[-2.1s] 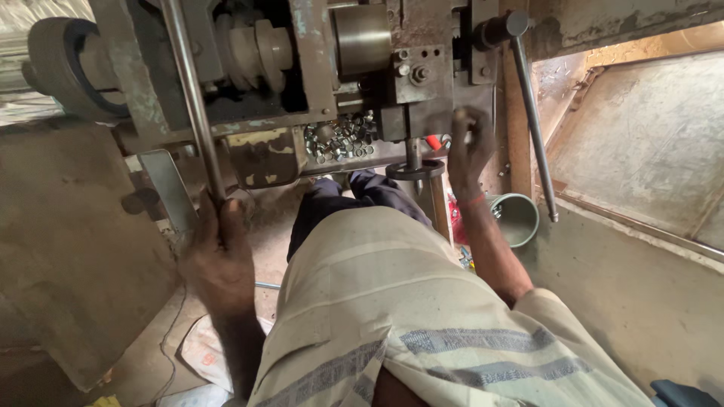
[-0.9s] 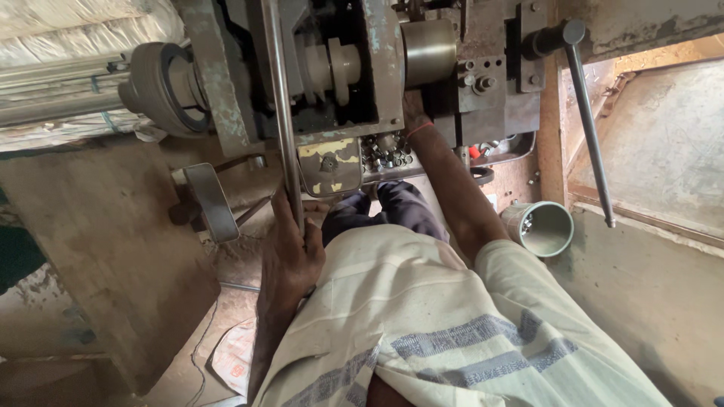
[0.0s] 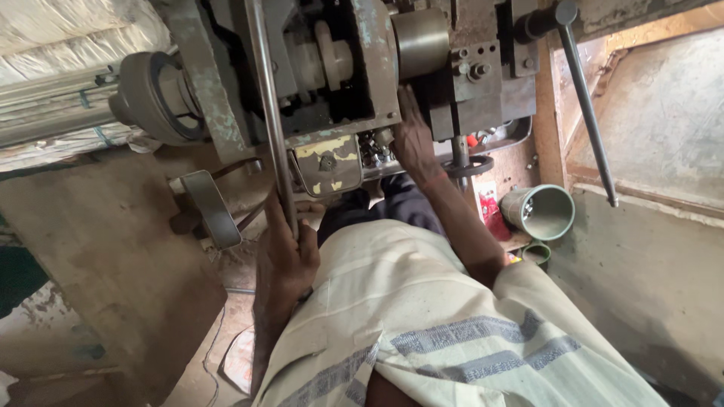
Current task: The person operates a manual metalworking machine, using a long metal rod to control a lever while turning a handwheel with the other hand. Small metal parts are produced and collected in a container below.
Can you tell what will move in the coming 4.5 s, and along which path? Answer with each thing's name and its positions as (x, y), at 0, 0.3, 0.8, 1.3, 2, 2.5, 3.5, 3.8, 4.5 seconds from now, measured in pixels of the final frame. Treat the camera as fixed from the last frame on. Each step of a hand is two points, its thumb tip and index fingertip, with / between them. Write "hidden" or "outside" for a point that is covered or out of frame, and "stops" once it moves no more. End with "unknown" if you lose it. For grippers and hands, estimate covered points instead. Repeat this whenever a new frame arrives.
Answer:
long steel lever rod: (276, 138) (270, 136) (264, 130) (272, 131) (202, 147) (196, 147) (173, 154) stops
dark metal handwheel: (465, 166) (465, 166) (465, 166) (465, 166) (475, 169) (463, 166) (462, 160) (462, 157) (465, 150)
left hand: (302, 219)/(280, 175) (303, 213)/(283, 183) (310, 225)/(291, 215) (251, 266)/(269, 247) (151, 316)/(165, 298) (169, 291)/(131, 299) (98, 319)/(81, 288) (89, 314)/(97, 288) (93, 309)/(115, 296)
right hand: (399, 125)/(391, 96) (396, 142)/(390, 113) (401, 157)/(401, 149) (490, 197)/(483, 205) (450, 187)/(444, 180) (420, 185)/(424, 182) (448, 182)/(440, 175) (468, 195)/(459, 199) (452, 184)/(447, 196)

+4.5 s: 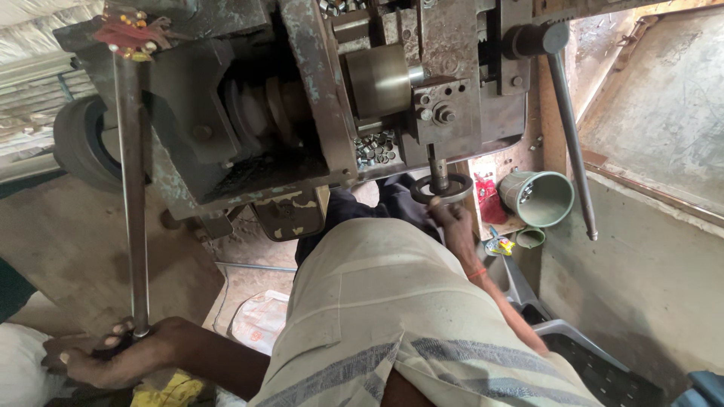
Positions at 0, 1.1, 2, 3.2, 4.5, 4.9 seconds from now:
left hand: (68, 366)/(90, 345) (79, 376)/(77, 346) (115, 328)/(82, 354) (101, 338)/(67, 357) (95, 338)/(62, 351) (75, 378)/(70, 342)
right hand: (435, 200)/(429, 209) (489, 173)/(462, 195) (431, 196)/(428, 191) (485, 176)/(455, 181) (412, 212)/(410, 208) (416, 206)/(413, 205)

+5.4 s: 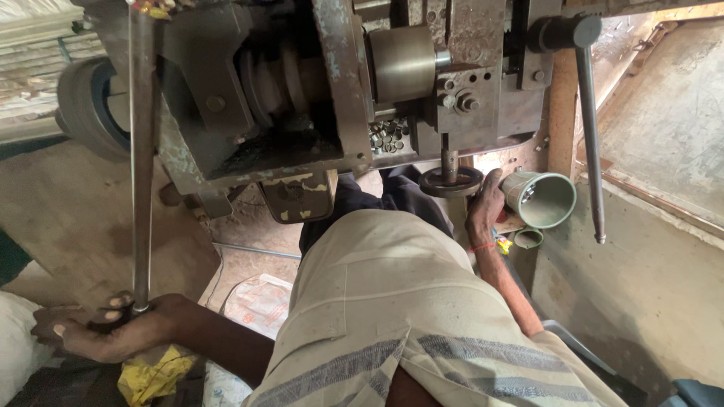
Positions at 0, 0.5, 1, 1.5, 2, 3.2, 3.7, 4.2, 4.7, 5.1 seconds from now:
left hand: (111, 314)/(70, 330) (110, 302)/(76, 326) (119, 300)/(78, 331) (105, 305)/(69, 331) (110, 302)/(70, 334) (117, 303)/(76, 330) (95, 314)/(58, 331) (98, 312)/(65, 332) (110, 306)/(70, 332) (123, 303)/(84, 328)
right hand: (501, 169)/(470, 184) (455, 181)/(450, 178) (448, 184)/(437, 182) (429, 185)/(425, 183) (499, 168)/(467, 173) (425, 199)/(425, 193) (441, 188)/(431, 194) (495, 169)/(467, 179) (468, 194)/(461, 188) (448, 188)/(434, 182)

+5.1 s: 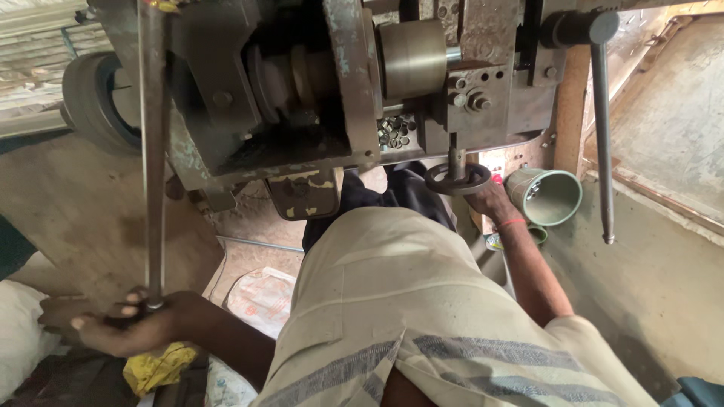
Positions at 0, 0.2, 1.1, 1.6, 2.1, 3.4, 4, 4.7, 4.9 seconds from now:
left hand: (126, 301)/(87, 326) (112, 301)/(72, 329) (109, 306)/(74, 330) (112, 305)/(72, 330) (120, 303)/(83, 330) (109, 310)/(73, 325) (125, 299)/(86, 328) (107, 309)/(72, 334) (116, 310)/(88, 331)
right hand: (452, 185)/(437, 180) (428, 197)/(427, 193) (503, 167)/(474, 175) (458, 181)/(454, 176) (446, 185)/(439, 178) (463, 189)/(450, 200) (435, 188)/(426, 181) (426, 192)/(424, 190) (474, 179)/(457, 178)

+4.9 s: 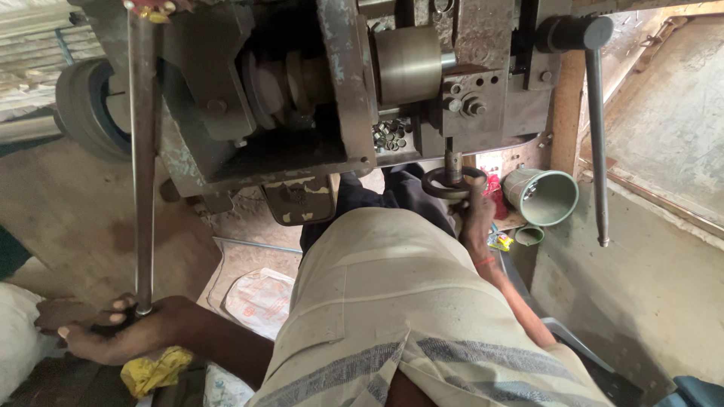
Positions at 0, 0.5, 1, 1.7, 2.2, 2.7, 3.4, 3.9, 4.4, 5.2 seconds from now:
left hand: (115, 311)/(87, 333) (103, 311)/(66, 329) (109, 307)/(76, 329) (106, 305)/(70, 327) (107, 312)/(74, 335) (107, 312)/(72, 325) (112, 317)/(86, 326) (104, 314)/(70, 332) (68, 346)/(91, 322) (107, 312)/(70, 334)
right hand: (476, 180)/(459, 178) (499, 172)/(472, 187) (472, 203)/(462, 197) (470, 202)/(461, 185) (495, 179)/(467, 176) (468, 185)/(457, 188) (450, 184)/(441, 181) (449, 185)/(445, 179) (504, 171)/(474, 172) (454, 210)/(447, 206)

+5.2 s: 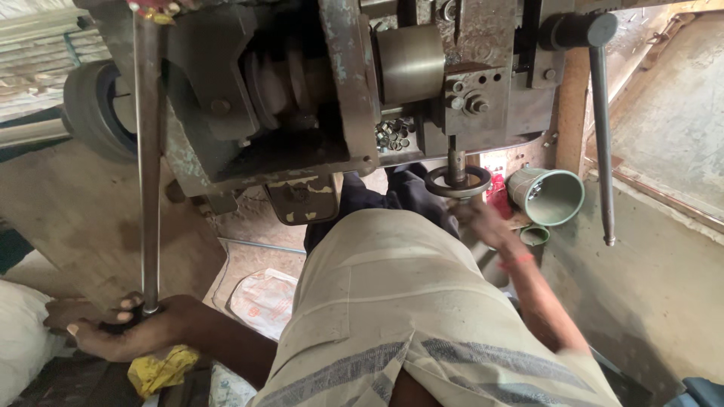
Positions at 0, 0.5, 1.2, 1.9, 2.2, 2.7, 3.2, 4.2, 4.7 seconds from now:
left hand: (113, 307)/(77, 329) (104, 311)/(68, 320) (77, 340)/(97, 317) (92, 332)/(79, 310) (97, 333)/(69, 318) (111, 309)/(76, 322) (111, 315)/(77, 312) (115, 307)/(81, 330) (112, 307)/(80, 319)
right hand: (456, 208)/(449, 205) (431, 197)/(428, 186) (503, 173)/(471, 173) (443, 186)/(436, 183) (439, 206)/(428, 202) (454, 198)/(446, 194) (491, 177)/(468, 183) (470, 206)/(457, 203) (426, 193)/(425, 184)

